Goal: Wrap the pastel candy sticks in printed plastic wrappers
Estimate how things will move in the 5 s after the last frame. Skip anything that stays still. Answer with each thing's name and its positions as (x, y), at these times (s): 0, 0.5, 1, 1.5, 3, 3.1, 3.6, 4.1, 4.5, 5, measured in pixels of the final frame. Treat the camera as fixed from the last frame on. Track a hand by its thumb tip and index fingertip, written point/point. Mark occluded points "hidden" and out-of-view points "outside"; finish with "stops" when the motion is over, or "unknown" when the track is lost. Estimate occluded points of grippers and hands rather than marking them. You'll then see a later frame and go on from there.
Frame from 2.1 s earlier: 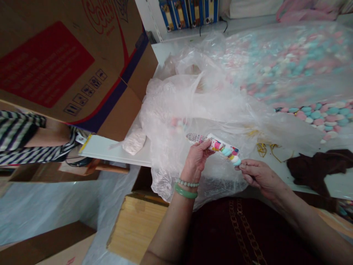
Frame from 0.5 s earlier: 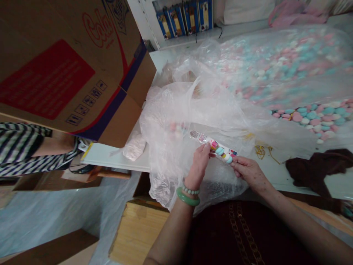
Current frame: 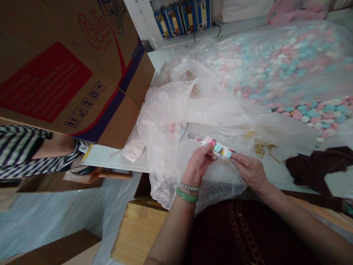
pastel candy stick: (221, 150) (218, 154) (217, 155) (213, 152) stops
printed plastic wrapper: (201, 139) (199, 141) (200, 141) (201, 140) (204, 142) (204, 142) (206, 144) (203, 142) (207, 144) (209, 146)
left hand: (211, 143)/(211, 151) (206, 139)/(212, 141) (206, 138)/(213, 144) (204, 137)/(213, 145) (204, 137)/(211, 142) (205, 137)/(213, 143) (208, 141)/(218, 146) (203, 136)/(209, 140) (208, 139)/(213, 144) (207, 139)/(213, 142)
right hand: (232, 161)/(228, 162) (227, 166)/(232, 169) (225, 167)/(229, 171) (219, 166)/(223, 168) (222, 164)/(229, 170) (222, 163)/(228, 167) (217, 163)/(222, 166) (221, 161)/(226, 165) (222, 161)/(219, 162) (217, 162)/(222, 168)

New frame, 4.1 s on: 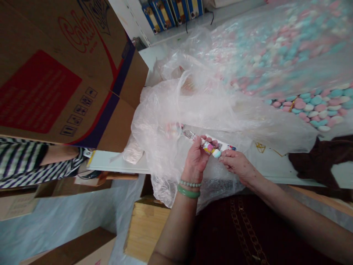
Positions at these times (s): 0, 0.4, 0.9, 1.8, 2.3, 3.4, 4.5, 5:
pastel candy stick: (210, 149) (210, 149) (211, 150) (206, 149) (207, 146) (206, 148) (221, 144) (226, 148)
printed plastic wrapper: (200, 141) (204, 143) (206, 145) (203, 146) (205, 144) (205, 147) (222, 143) (226, 147)
left hand: (199, 135)/(205, 138) (204, 138)/(210, 142) (203, 138)/(210, 140) (204, 137)/(205, 140) (218, 150)/(219, 158) (220, 149)/(220, 153) (219, 155)/(220, 161) (225, 161)/(224, 164)
right hand: (219, 159)/(224, 163) (220, 159)/(218, 160) (215, 161)/(220, 166) (219, 161)/(223, 166) (225, 156)/(226, 163) (220, 158)/(218, 159) (273, 154)/(268, 152) (263, 164)/(261, 167)

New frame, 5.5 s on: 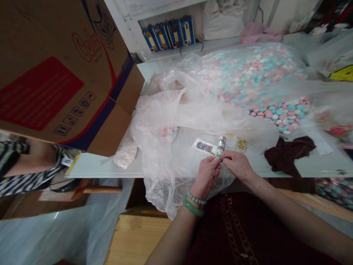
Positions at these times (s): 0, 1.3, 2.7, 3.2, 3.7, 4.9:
pastel candy stick: (221, 149) (224, 144) hidden (180, 197) hidden hidden
printed plastic wrapper: (221, 147) (225, 141) hidden (180, 197) hidden hidden
gold twist tie: (223, 158) (219, 154) hidden (187, 196) hidden hidden
left hand: (223, 156)/(219, 163) (220, 153)/(219, 160) (190, 163)/(204, 173) (176, 203)/(182, 198) unknown
right hand: (225, 159)/(224, 163) (219, 159)/(220, 157) unknown

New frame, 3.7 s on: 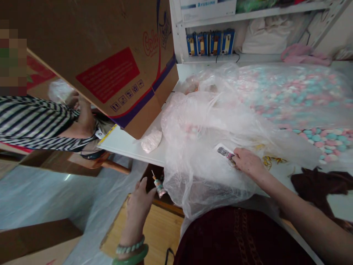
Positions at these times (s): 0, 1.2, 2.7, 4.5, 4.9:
printed plastic wrapper: hidden (226, 149) (209, 138) (189, 142) (204, 139)
pastel candy stick: hidden hidden hidden (218, 149) (239, 138)
right hand: (235, 155)/(235, 157) (238, 151)/(237, 155) (267, 165)/(265, 166) (229, 158)/(232, 162) (249, 147)/(246, 150)

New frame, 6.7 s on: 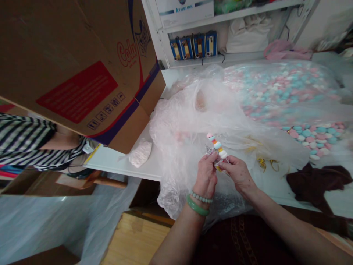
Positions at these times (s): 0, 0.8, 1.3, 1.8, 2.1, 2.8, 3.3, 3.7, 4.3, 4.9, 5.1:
printed plastic wrapper: (213, 155) (208, 160) (211, 155) (209, 154) (211, 154) (213, 153) (211, 157) (209, 156) (200, 156) (198, 154) (197, 153)
pastel candy stick: (217, 146) (216, 151) (218, 146) (222, 143) (228, 141) (225, 144) (221, 144) (222, 141) (227, 149) (224, 160) (224, 161)
left hand: (218, 152)/(218, 153) (201, 150)/(206, 155) (216, 156)/(218, 158) (211, 154)/(214, 155) (211, 154)/(213, 154) (222, 154)/(223, 156) (218, 154)/(220, 156) (217, 155)/(217, 157) (205, 153)/(206, 155) stops
right hand: (219, 163)/(218, 164) (222, 166)/(221, 169) (224, 159)/(224, 164) (223, 158)/(225, 160) (226, 155)/(226, 157) (225, 159)/(225, 161) (222, 163)/(223, 162) (222, 158)/(224, 158) (234, 162)/(232, 167) (240, 173)/(235, 173) (245, 174)/(239, 172)

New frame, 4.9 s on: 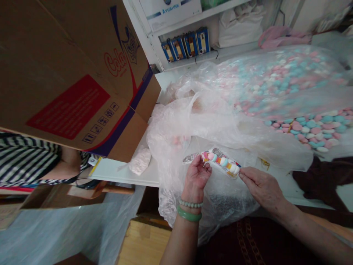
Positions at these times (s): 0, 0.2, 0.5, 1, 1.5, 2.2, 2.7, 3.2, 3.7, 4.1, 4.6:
printed plastic wrapper: (197, 158) (195, 157) (198, 154) (201, 156) (203, 155) (202, 152) (203, 152) (201, 155) (201, 154) (202, 154) (199, 151)
pastel candy stick: (223, 162) (224, 163) (223, 164) (221, 167) (221, 166) (219, 166) (217, 165) (217, 163) (215, 165) (213, 166) (214, 161)
left hand: (201, 155)/(202, 157) (202, 155)/(202, 158) (208, 154)/(207, 157) (209, 155)/(210, 157) (211, 155)/(214, 157) (212, 156)/(213, 157) (212, 157)/(212, 154) (208, 151)/(208, 155) (206, 151)/(211, 156) (210, 153)/(212, 159) (207, 153)/(207, 153)
right hand: (241, 175)/(236, 174) (246, 176)/(240, 173) (238, 176)/(235, 180) (235, 180)/(236, 186) (236, 180)/(235, 183) (229, 177)/(232, 180) (224, 177)/(227, 179) (228, 174)/(232, 177) (225, 178)/(228, 181) (222, 178)/(225, 180) (225, 173)/(228, 179)

